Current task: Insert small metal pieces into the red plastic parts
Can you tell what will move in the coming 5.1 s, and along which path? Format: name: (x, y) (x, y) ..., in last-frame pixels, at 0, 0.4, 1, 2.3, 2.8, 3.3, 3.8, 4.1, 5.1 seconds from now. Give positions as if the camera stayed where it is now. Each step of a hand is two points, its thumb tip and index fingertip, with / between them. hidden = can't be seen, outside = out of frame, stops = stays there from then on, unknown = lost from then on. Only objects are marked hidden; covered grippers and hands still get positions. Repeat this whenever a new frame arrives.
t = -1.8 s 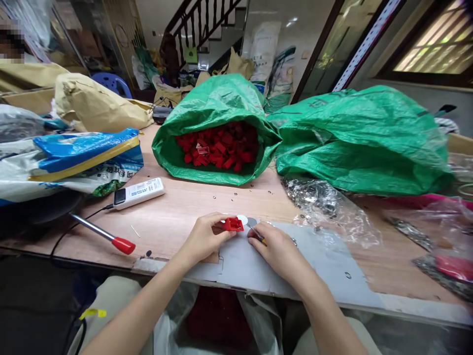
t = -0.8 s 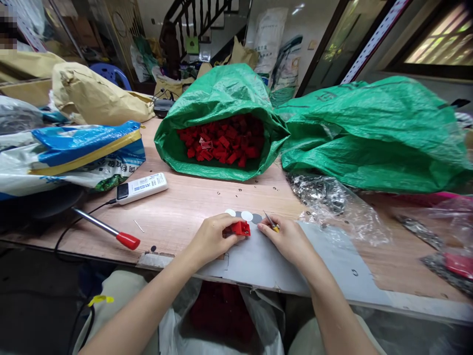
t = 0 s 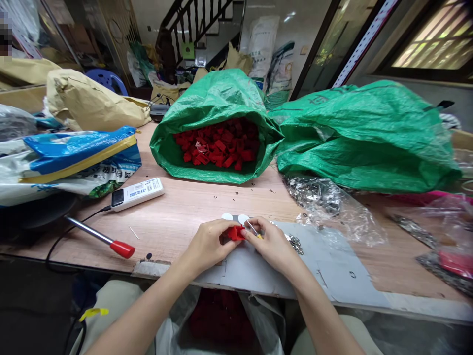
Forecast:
red plastic part: (236, 234) (236, 237) (238, 236) (238, 235) (238, 233) (238, 235) (239, 235) (239, 235) (221, 229)
metal tweezers with yellow grip: (254, 231) (253, 230) (253, 230) (252, 238) (253, 238) (252, 237) (252, 238) (251, 236) (242, 243)
left hand: (237, 239)/(243, 229) (234, 243)/(237, 236) (242, 243)/(242, 230) (240, 242)/(247, 232) (241, 241)/(247, 228) (241, 242)/(248, 232) (240, 241)/(247, 233) (241, 241)/(249, 232) (221, 217)/(223, 231)
right hand: (245, 230)/(245, 229) (244, 228)/(248, 237) (245, 229)/(246, 236) (251, 241)/(245, 242) (250, 240)/(248, 245) (251, 239)/(247, 243) (251, 238)/(248, 245) (250, 238)/(247, 244) (232, 241)/(223, 223)

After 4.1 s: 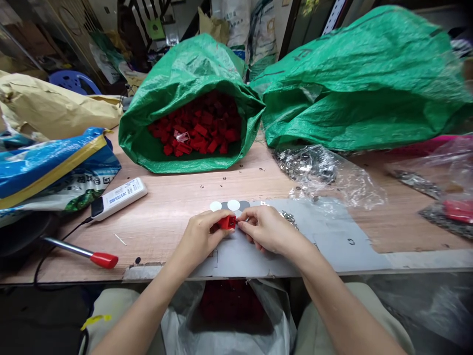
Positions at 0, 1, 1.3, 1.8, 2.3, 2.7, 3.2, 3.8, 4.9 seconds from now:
red plastic part: (228, 223) (207, 221) (202, 220) hidden hidden hidden hidden hidden hidden
red plastic part: hidden hidden hidden hidden hidden (214, 201) (220, 223) (214, 218) (217, 221)
metal tweezers with yellow grip: (242, 221) (226, 232) (226, 211) (242, 183) (252, 189) (261, 193) (272, 200) (241, 201) (245, 208)
left hand: (231, 228)/(238, 218) (206, 208)/(208, 222) (200, 205)/(201, 224) (262, 293)/(245, 265) (235, 242)/(232, 240) (219, 221)/(205, 187) (232, 244)/(227, 210) (216, 224)/(214, 210) (212, 217)/(218, 209)
right hand: (240, 223)/(238, 230) (216, 232)/(203, 214) (227, 211)/(220, 198) (224, 180)/(229, 170) (222, 140)/(225, 141) (217, 201)/(234, 215) (266, 204)/(264, 202) (219, 206)/(229, 206) (222, 208)/(228, 211)

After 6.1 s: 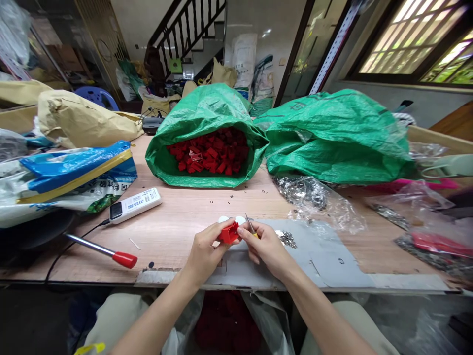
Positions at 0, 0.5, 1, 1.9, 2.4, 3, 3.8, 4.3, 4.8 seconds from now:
red plastic part: (229, 234) (230, 235) (232, 238) (233, 241) stops
metal tweezers with yellow grip: (252, 229) (259, 236) (284, 234) (257, 233) (253, 231) (251, 230) (254, 232) (249, 242) (247, 241)
left hand: (235, 240)/(237, 222) (236, 244)/(237, 231) (239, 246)/(241, 231) (238, 248)/(236, 241) (235, 249)/(229, 245) (236, 248)/(230, 242) (235, 247)/(237, 236) (233, 248)/(235, 240) (233, 248)/(234, 241)
right hand: (236, 228)/(240, 237) (245, 236)/(246, 239) (282, 242)/(278, 244) (243, 239)/(243, 236) (238, 235)/(238, 226) (239, 235)/(237, 228) (243, 234)/(239, 231) (246, 243)/(240, 247) (245, 241)/(236, 248)

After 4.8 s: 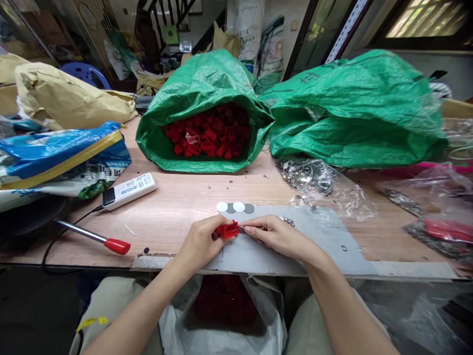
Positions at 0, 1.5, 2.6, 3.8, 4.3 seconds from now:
right hand: (244, 228)/(234, 235) (240, 225)/(239, 239) (240, 229)/(242, 241) (240, 227)/(231, 234) (238, 224)/(237, 239)

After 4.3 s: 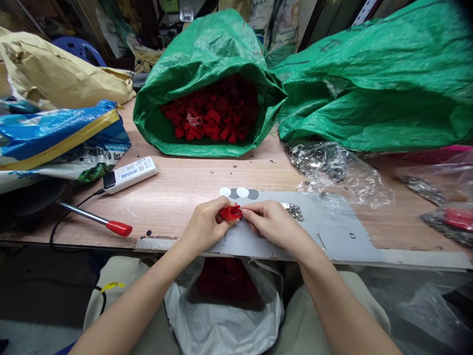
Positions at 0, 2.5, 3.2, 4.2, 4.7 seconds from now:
red plastic part: (231, 213) (224, 196) (226, 199) hidden hidden
metal tweezers with yellow grip: (248, 212) (247, 200) (250, 205) (227, 151) (219, 131)
left hand: (236, 218)/(235, 211) (227, 188)/(226, 193) (222, 189)/(227, 201) unknown
right hand: (242, 210)/(240, 224) (245, 197)/(241, 188) (240, 204)/(229, 193) (226, 150)/(226, 143) (210, 139)/(214, 144)

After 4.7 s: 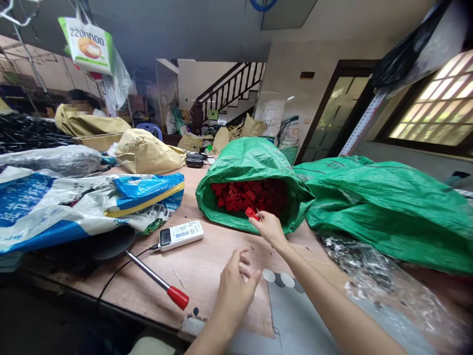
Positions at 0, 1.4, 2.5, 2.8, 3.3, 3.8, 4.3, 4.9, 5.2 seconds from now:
red plastic part: (253, 214) (279, 302) (281, 292) (283, 296) (285, 298) (290, 308) (280, 302) stops
metal tweezers with yellow grip: (260, 214) hidden (308, 290) (306, 290) (308, 290) (329, 297) (348, 303) (321, 315) (317, 305)
left hand: (258, 272)/(252, 251) (288, 311)/(278, 298) (289, 300)/(289, 286) (290, 302)/(291, 290) (288, 303)/(289, 289) (289, 310)/(298, 297) (286, 312)/(285, 301) (288, 310)/(286, 295) (285, 309)/(286, 294)
right hand: (252, 218)/(254, 223) (369, 298)/(368, 302) (292, 287)/(287, 276) (292, 289)/(286, 276) (292, 289)/(294, 303) (294, 296)/(289, 303) (343, 310)/(343, 316) (312, 309)/(309, 314) (308, 305)/(308, 309)

